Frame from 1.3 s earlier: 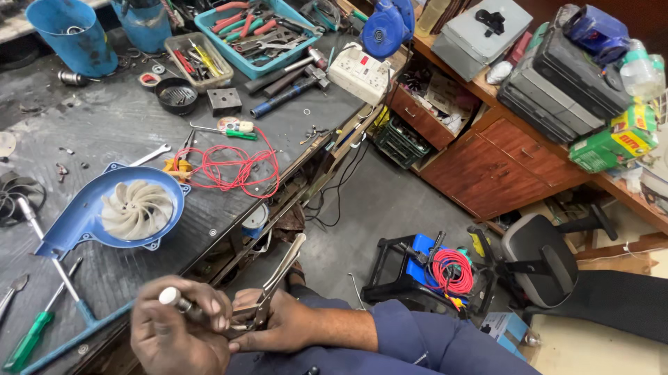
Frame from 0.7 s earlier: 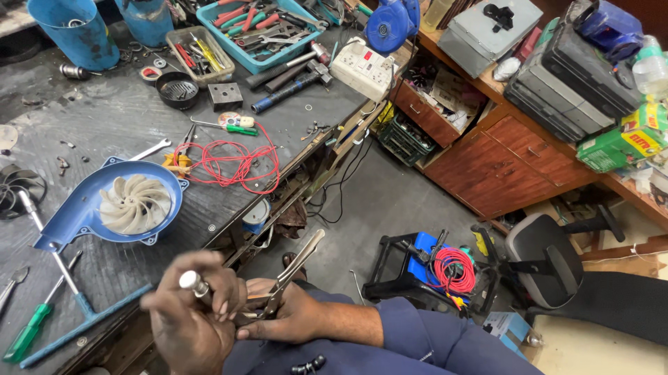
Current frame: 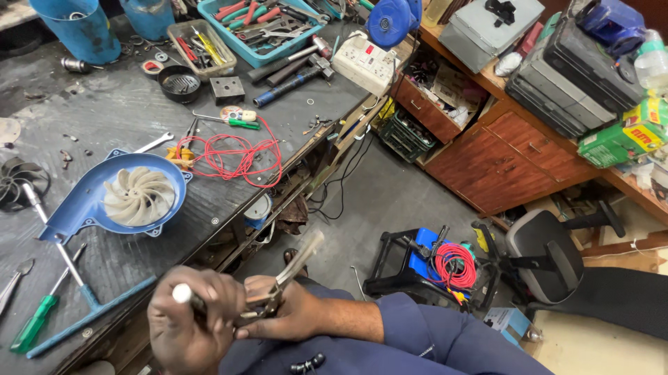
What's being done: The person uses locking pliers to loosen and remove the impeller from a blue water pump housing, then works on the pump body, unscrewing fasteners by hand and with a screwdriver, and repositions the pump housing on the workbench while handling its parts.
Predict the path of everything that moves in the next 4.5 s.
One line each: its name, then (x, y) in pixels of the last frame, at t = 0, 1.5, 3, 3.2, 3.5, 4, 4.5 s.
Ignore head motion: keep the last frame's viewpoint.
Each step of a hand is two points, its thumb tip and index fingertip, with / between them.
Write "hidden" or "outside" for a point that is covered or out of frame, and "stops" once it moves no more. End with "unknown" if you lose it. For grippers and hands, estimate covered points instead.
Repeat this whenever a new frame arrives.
steel locking pliers: (256, 305) (146, 206) (132, 188) (130, 180) (129, 194) (125, 164) (124, 148)
small metal nut: hidden (250, 213) (226, 211) (223, 207) (225, 215) (224, 209) (224, 200)
left hand: (157, 305)/(213, 297) (60, 204)/(71, 142) (31, 199)/(59, 165) (25, 206)/(60, 163) outside/(69, 176) outside/(78, 168) (7, 164)/(67, 119)
right hand: (241, 340)/(240, 323) (251, 213)/(234, 208) (227, 203)/(216, 205) (229, 200)/(218, 201) (229, 207)/(222, 209) (231, 201)/(226, 196) (231, 193)/(225, 188)

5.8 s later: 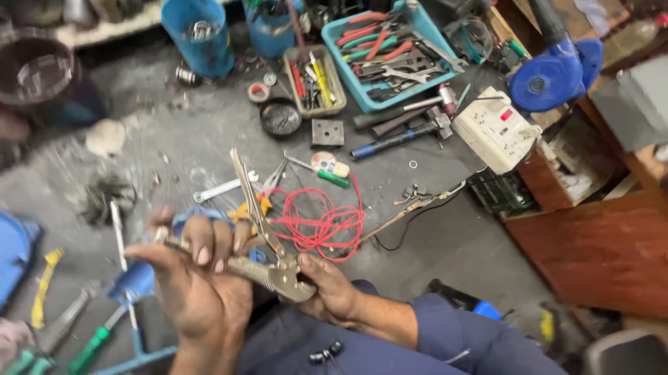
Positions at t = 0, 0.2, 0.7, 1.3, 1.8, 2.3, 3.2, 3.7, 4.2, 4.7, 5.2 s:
steel locking pliers: (254, 255) (246, 258) (215, 267) (244, 291) (254, 290) (252, 296) (247, 302) (199, 330) (170, 364) (166, 365) (164, 356)
small metal nut: hidden hidden (293, 280) (292, 287) (299, 285) (298, 292) (292, 297) (287, 309) (281, 330) (277, 331) (272, 331)
left hand: (127, 255)/(172, 217) (119, 245)/(174, 236) (147, 259)/(178, 174) (210, 297)/(222, 204) (221, 284)/(216, 218) (217, 288)/(215, 229) (212, 295)/(215, 236) outside/(150, 291) outside/(92, 333) outside/(85, 336) outside/(111, 327)
right hand: (305, 255)/(281, 266) (302, 257)/(275, 265) (311, 242)/(273, 261) (331, 253)/(271, 250) (333, 258)/(276, 248) (330, 264)/(275, 253) (319, 268)/(265, 262) (296, 305)/(276, 307) (291, 334)/(284, 328) (289, 336)/(282, 330) (281, 338)/(273, 333)

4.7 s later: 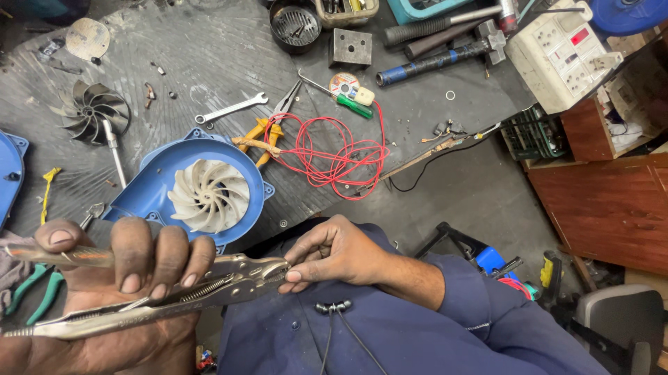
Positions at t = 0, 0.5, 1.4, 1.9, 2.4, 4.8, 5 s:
steel locking pliers: (167, 296) (165, 286) (15, 321) outside hidden (8, 219) (47, 183)
small metal nut: (285, 269) (280, 269) hidden hidden hidden (113, 241) hidden
left hand: outside/(73, 264) outside/(103, 256) outside/(63, 273) outside outside (14, 161)/(41, 190) (70, 142)/(91, 176)
right hand: (297, 273)/(290, 266) (289, 275)/(280, 268) (132, 294)/(123, 237) (79, 304)/(59, 231) outside (207, 160)/(189, 111) (224, 212)/(216, 160)

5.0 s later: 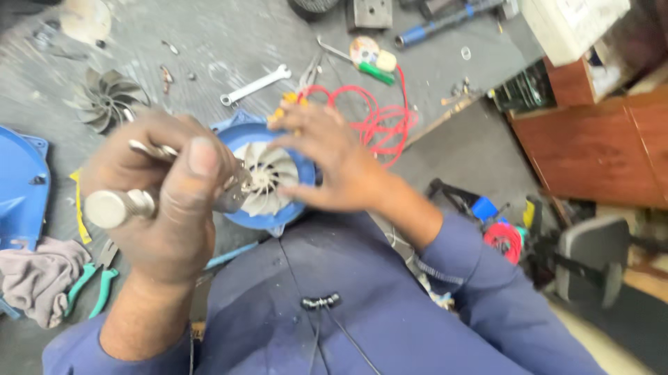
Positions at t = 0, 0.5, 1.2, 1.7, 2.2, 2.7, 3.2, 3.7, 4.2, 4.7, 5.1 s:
steel locking pliers: (172, 185) (209, 179) (202, 167) (259, 209) (265, 218) (237, 224) (251, 235) (229, 215) (229, 222) (260, 191) (267, 164)
left hand: (195, 142)/(199, 173) (235, 144)/(232, 172) (243, 148)/(244, 167) (311, 251)/(296, 178) (314, 204)/(269, 182) (281, 201)/(254, 186) (272, 206)/(240, 190) (280, 175)/(260, 169) (297, 184)/(263, 180) (289, 196)/(258, 134) (273, 214)/(224, 162)
right hand: (280, 193)/(271, 142) (282, 219)/(256, 145) (282, 217)/(256, 148) (298, 205)/(259, 150) (294, 205)/(258, 148) (295, 208)/(257, 148) (296, 213)/(257, 149) (293, 213)/(256, 152) (291, 204)/(256, 150) (281, 238)/(217, 200) (324, 189)/(286, 204)

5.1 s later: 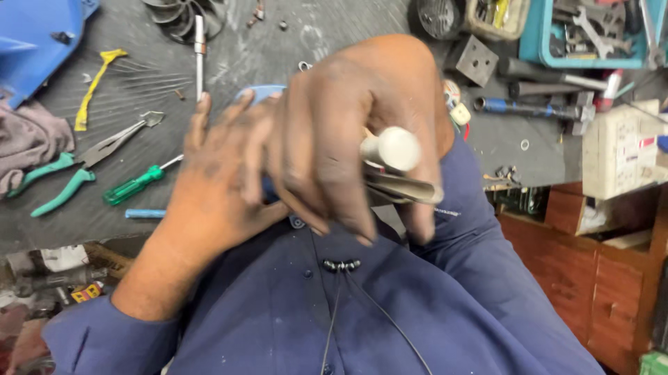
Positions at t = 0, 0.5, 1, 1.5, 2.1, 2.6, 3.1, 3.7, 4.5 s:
steel locking pliers: (378, 170) (381, 158) (384, 151) (366, 172) (367, 170) (372, 176) (383, 160) (384, 182) (386, 172)
left hand: (297, 203)/(281, 128) (306, 187)/(295, 142) (310, 187)/(289, 155) (298, 204)/(288, 150) (301, 206)/(290, 154) (302, 212)/(286, 156) (303, 216)/(286, 155) (278, 193)/(280, 134) (302, 231)/(293, 190)
right hand: (427, 227)/(377, 221) (370, 234)/(346, 236) (381, 124)/(391, 111) (429, 220)/(370, 146) (350, 201)/(412, 142) (323, 162)/(345, 144) (374, 200)/(386, 137) (308, 169)/(318, 156) (307, 161)/(321, 155)

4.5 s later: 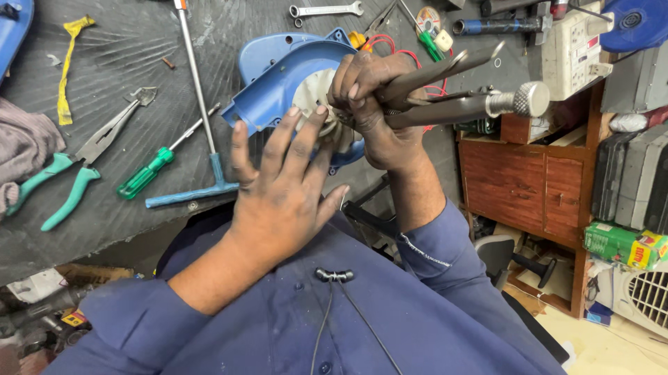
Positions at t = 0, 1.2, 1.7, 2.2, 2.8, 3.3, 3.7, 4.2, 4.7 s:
steel locking pliers: (433, 96) (437, 101) (427, 93) (424, 85) (424, 84) (427, 91) (420, 82) (420, 86) (419, 94)
left hand: (339, 178)/(325, 139) (322, 154)/(304, 95) (298, 134)/(288, 95) (305, 131)/(299, 84) (308, 141)/(303, 99) (326, 144)/(310, 138) (314, 147)/(302, 98) (305, 141)/(301, 117) (313, 134)/(304, 120)
right hand: (354, 101)/(360, 94) (355, 97)/(368, 88) (345, 96)/(357, 87) (340, 88)/(354, 82) (341, 92)/(355, 81) (344, 85)/(362, 80) (343, 83)/(360, 82) (336, 97)/(356, 99) (338, 101)/(356, 96)

